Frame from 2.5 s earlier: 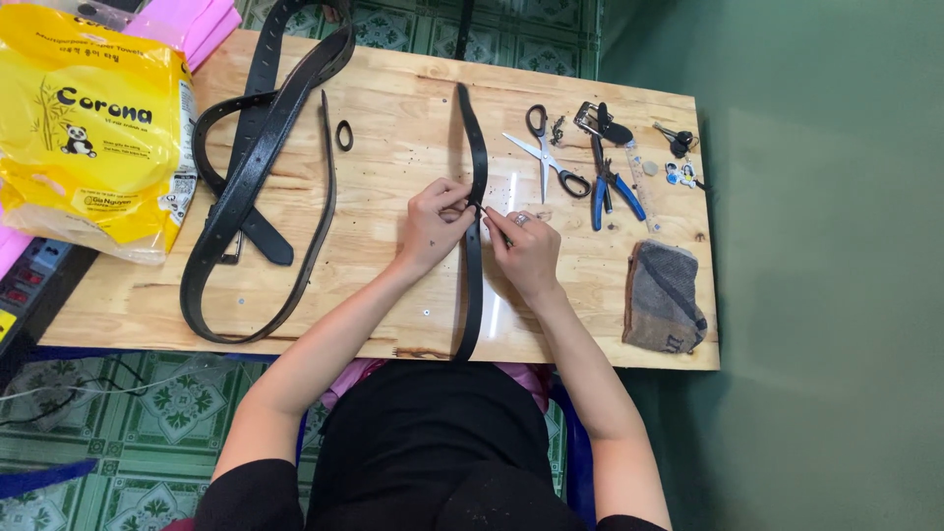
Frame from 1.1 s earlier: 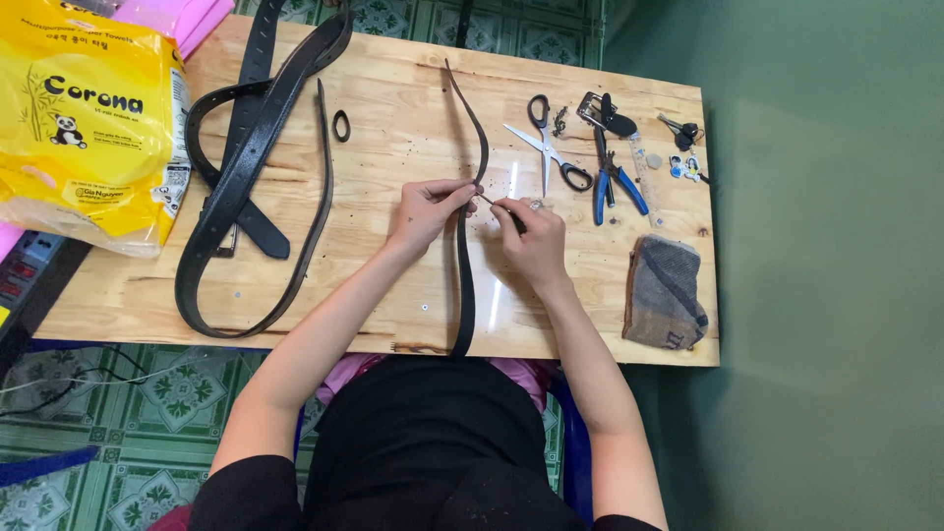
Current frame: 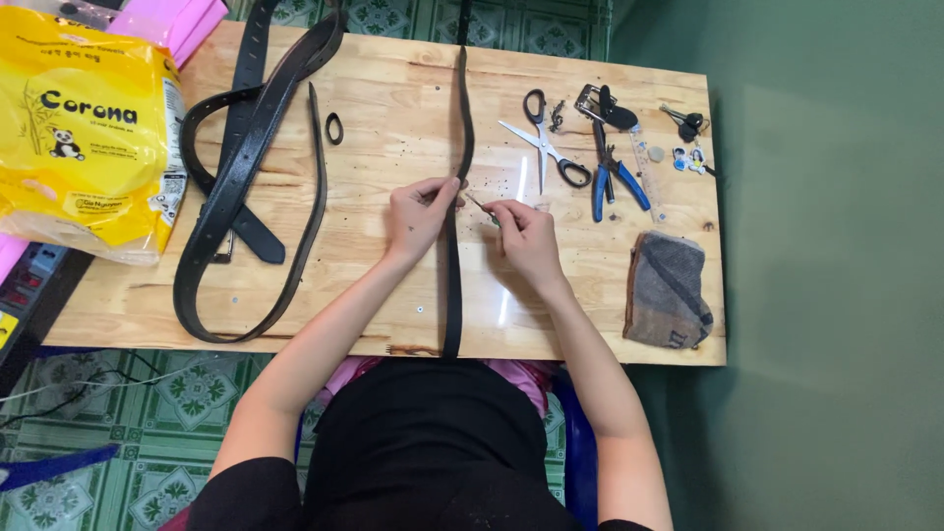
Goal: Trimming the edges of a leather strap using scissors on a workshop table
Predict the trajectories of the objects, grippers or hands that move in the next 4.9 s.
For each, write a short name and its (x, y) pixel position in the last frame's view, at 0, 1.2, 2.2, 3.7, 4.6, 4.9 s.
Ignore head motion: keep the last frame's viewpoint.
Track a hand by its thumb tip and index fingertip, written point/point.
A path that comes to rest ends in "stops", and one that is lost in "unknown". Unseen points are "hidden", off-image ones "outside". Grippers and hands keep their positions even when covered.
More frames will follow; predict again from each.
small green-handled screwdriver: (494, 218) (517, 206) (511, 207) (506, 210) (499, 214) (497, 213)
left hand: (455, 182)/(461, 180) (464, 189)/(461, 169) (448, 179)/(458, 168) (449, 186)/(453, 154) (460, 188)/(466, 180) (463, 198)/(465, 185)
right hand: (497, 208)/(480, 209) (507, 198)/(502, 193) (503, 197)/(495, 195) (495, 202)/(491, 193) (488, 207)/(487, 201) (501, 209)/(483, 207)

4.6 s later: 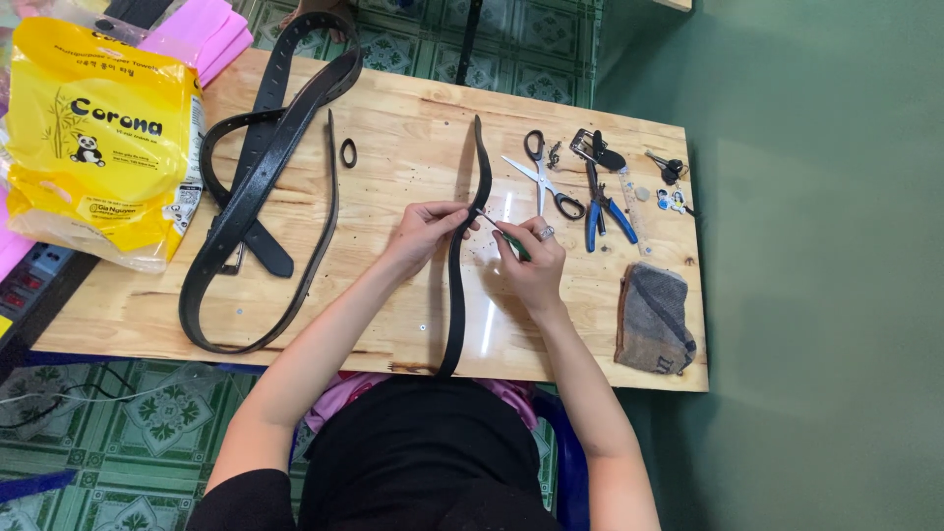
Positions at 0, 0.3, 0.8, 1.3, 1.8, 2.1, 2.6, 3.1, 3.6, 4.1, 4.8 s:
right hand: (497, 231)/(497, 225) (509, 233)/(493, 231) (493, 237)/(484, 247) (492, 235)/(489, 233) (502, 232)/(500, 232) (493, 234)/(498, 231) (510, 225)/(507, 213) (499, 231)/(507, 224) (497, 232)/(502, 238) (495, 232)/(504, 231) (499, 232)/(502, 239)

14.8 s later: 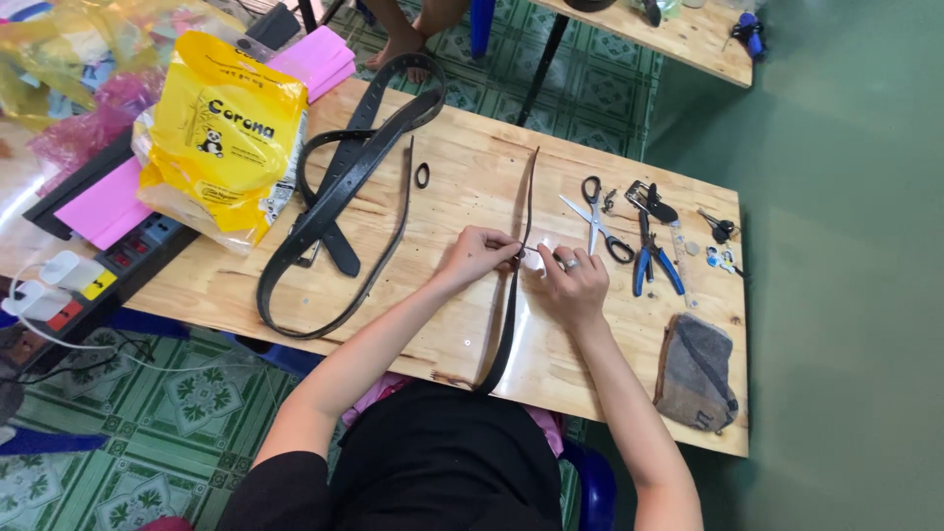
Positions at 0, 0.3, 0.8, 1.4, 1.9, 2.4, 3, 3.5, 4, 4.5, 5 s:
right hand: (547, 257)/(535, 249) (542, 263)/(532, 253) (539, 263)/(535, 254) (529, 262)/(537, 263) (534, 256)/(554, 269) (534, 253)/(551, 266) (537, 255)/(554, 268) (539, 254)/(555, 266) (548, 254)/(551, 255) (557, 254)/(546, 236) (552, 257)/(541, 248)

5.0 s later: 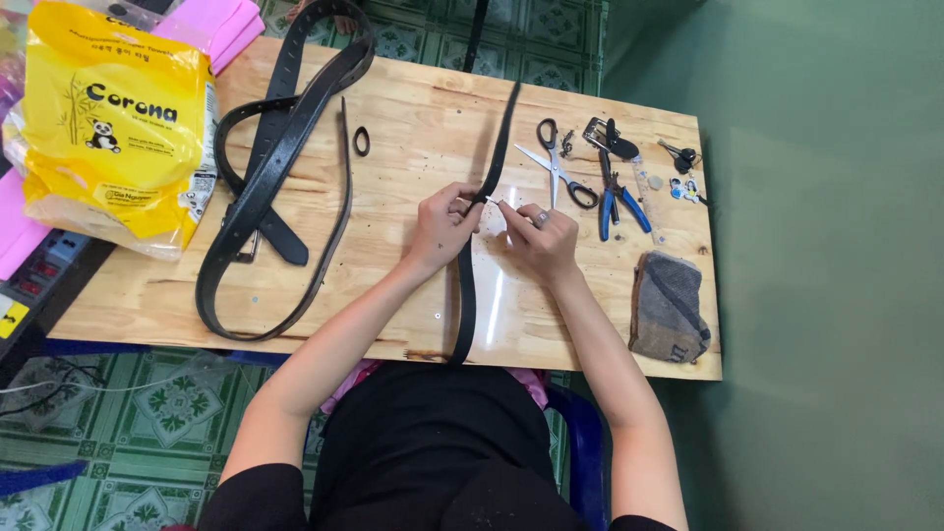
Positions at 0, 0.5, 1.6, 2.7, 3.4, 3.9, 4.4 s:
right hand: (511, 215)/(499, 207) (503, 218)/(488, 207) (492, 218)/(494, 211) (499, 211)/(502, 202) (494, 221)/(499, 205) (496, 218)/(495, 214) (505, 209)/(492, 217)

